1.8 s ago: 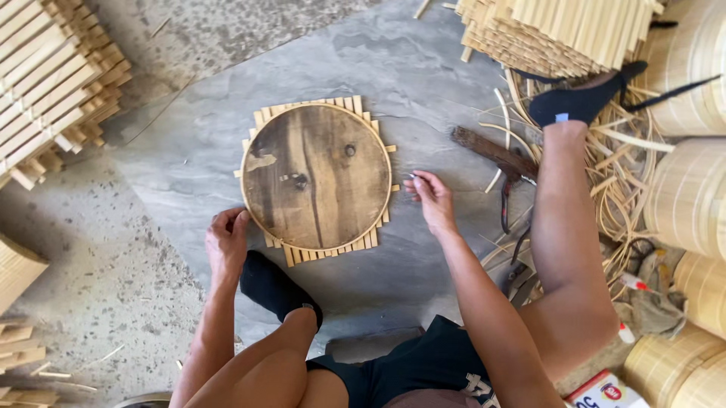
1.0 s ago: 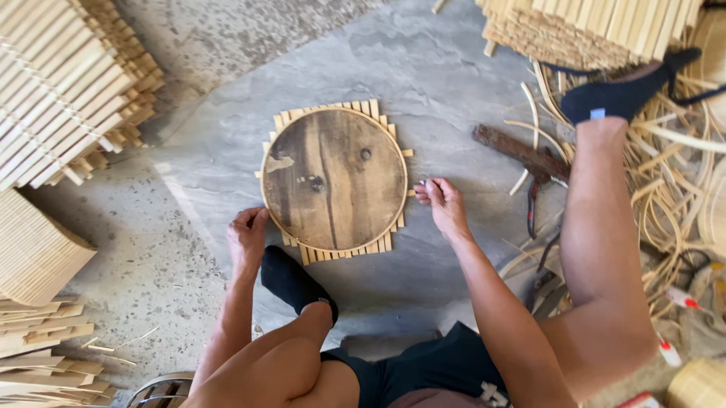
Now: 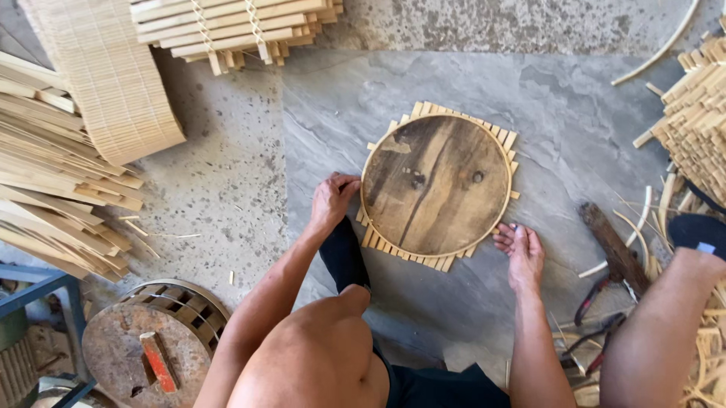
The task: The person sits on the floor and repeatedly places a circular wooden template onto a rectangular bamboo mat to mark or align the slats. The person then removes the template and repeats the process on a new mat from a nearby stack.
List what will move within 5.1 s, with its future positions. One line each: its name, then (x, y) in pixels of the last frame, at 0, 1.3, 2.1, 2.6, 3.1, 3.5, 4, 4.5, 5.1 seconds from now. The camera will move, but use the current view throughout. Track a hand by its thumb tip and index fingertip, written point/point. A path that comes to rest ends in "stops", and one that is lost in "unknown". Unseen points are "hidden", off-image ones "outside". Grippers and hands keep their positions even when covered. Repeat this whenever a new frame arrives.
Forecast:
small blue pen: (512, 228) hidden hidden (527, 174) (517, 211) (509, 239) (434, 217) (363, 197) hidden
left hand: (358, 183)/(357, 178) (423, 204)/(432, 168) (434, 216)/(445, 172) (434, 229)/(452, 170) (435, 231)/(453, 171) (434, 227)/(451, 166) (439, 208)/(450, 169) (436, 199)/(451, 164) (437, 223)/(455, 173)
right hand: (523, 229)/(512, 227) (371, 140)/(371, 139) (467, 122)/(468, 119) (527, 178)/(529, 177) (525, 217)/(527, 215) (503, 246)/(507, 244) (396, 253)/(396, 241) (359, 206)/(358, 196) (375, 260)/(375, 257)

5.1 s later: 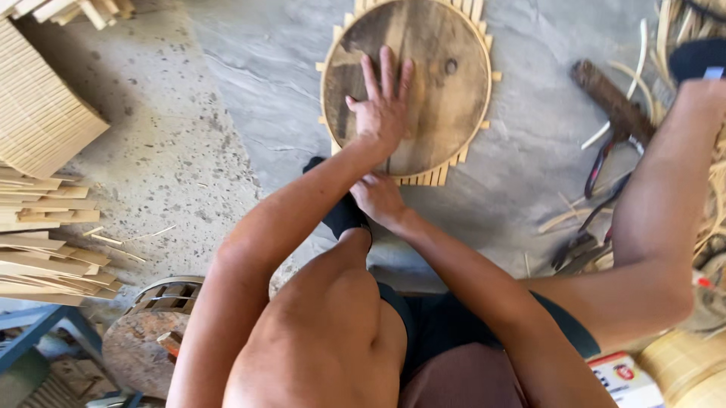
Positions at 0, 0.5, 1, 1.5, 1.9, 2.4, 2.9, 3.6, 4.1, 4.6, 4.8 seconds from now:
round wooden template: (406, 86) (406, 86) (406, 86) (406, 86) (406, 86) (392, 94) (240, 166) (198, 179) stops
bamboo slat mat: (406, 90) (406, 90) (406, 90) (406, 90) (406, 90) (406, 90) (406, 90) (392, 107) (331, 80) outside outside
small blue pen: hidden hidden (408, 189) (470, 147) (531, 106) (493, 97) (316, 177) (473, 108) (502, 87) (479, 129) (516, 107)
left hand: (406, 126)/(408, 60) (407, 143)/(409, 65) (406, 143)/(406, 66) (408, 146)/(408, 71) (409, 149)/(408, 74) (296, 93)/(293, 98) (158, 155)/(151, 157) (328, 102)/(331, 105) (258, 112)/(267, 106) outside outside
right hand: (354, 188)/(354, 185) (356, 191)/(354, 184) (416, 203)/(410, 191) (468, 173)/(460, 165) (533, 113)/(537, 101) (496, 104)/(490, 105) (323, 178)/(321, 179) (480, 113)/(474, 112) (503, 96)/(498, 95) (482, 126)/(478, 126) (486, 130)/(481, 130)

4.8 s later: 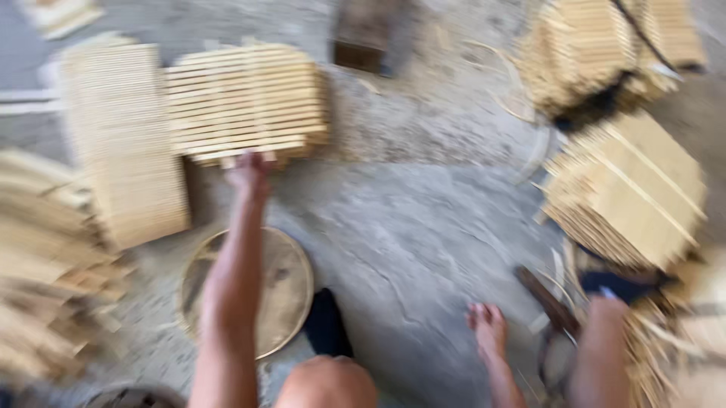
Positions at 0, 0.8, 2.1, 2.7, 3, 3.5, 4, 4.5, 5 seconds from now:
round wooden template: (246, 292) (246, 292) (246, 292) (246, 292) (246, 292) (244, 288) (373, 259) (404, 263) (398, 266)
bamboo slat mat: (243, 103) (261, 109) stops
bamboo slat mat: (641, 187) (721, 203) (449, 278) (421, 270) (412, 268) stops
small blue pen: (502, 286) (671, 228) (406, 322) (426, 291) (435, 276) (310, 272) (440, 278) (467, 288) (473, 271)
left hand: (249, 149)/(254, 153) (327, 232)/(333, 235) (364, 264)/(364, 264) (365, 256)/(364, 252) (251, 294)/(252, 288) (180, 329)/(182, 327) (306, 280)/(308, 271) (346, 273)/(343, 259) (338, 289)/(330, 295)
right hand: (479, 298)/(475, 298) (660, 240)/(665, 223) (409, 334)/(405, 319) (472, 297)/(476, 288) (434, 278)/(433, 271) (312, 260)/(307, 264) (448, 271)/(439, 273) (479, 283)/(468, 284) (476, 268)/(473, 269)

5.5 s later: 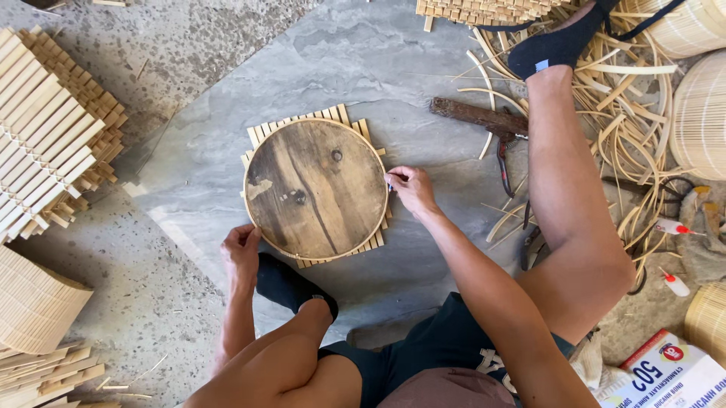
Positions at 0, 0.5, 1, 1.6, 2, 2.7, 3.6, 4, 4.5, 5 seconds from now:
small blue pen: (389, 185) (390, 188) (394, 185) (398, 188) (400, 188) (399, 182) (395, 184) (397, 183) (403, 182) (360, 139)
left hand: (258, 226)/(255, 225) (257, 228)/(255, 225) (245, 227)/(245, 225) (245, 223)/(245, 219) (245, 224)/(244, 221) (258, 225)/(256, 222) (258, 222)/(257, 220) (251, 224)/(250, 221) (253, 223)/(252, 220) (304, 207)/(290, 179)
right hand: (386, 175)/(387, 175) (385, 178)/(388, 178) (389, 176)/(390, 173) (392, 177)/(393, 177) (392, 179)/(392, 178) (393, 174)/(393, 176) (391, 177)/(392, 176) (393, 175)/(393, 174) (397, 171)/(397, 170) (356, 132)/(358, 132)

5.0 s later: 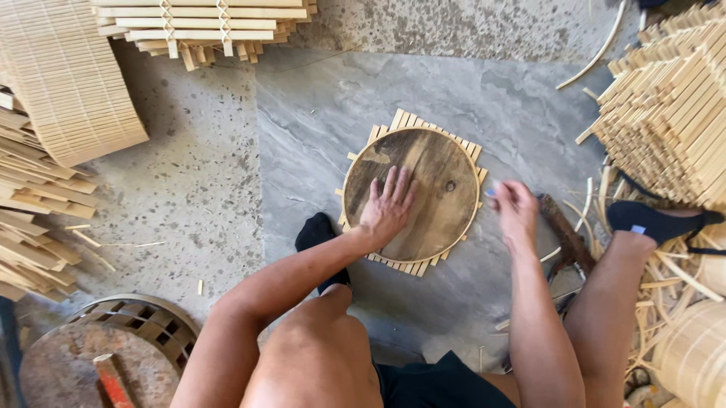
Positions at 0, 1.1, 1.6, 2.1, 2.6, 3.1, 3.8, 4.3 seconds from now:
small blue pen: (490, 194) hidden (480, 149) (483, 198) (486, 244) (437, 269) (359, 203) hidden
left hand: (403, 210)/(412, 180) (408, 204)/(417, 173) (414, 226)/(427, 175) (419, 233)/(437, 178) (418, 233)/(434, 179) (425, 214)/(438, 180) stops
right hand: (494, 188)/(492, 187) (389, 126)/(387, 127) (479, 152)/(482, 150) (504, 215)/(506, 213) (490, 248)/(492, 246) (439, 273)/(440, 268) (353, 212)/(353, 202) (369, 270)/(371, 266)

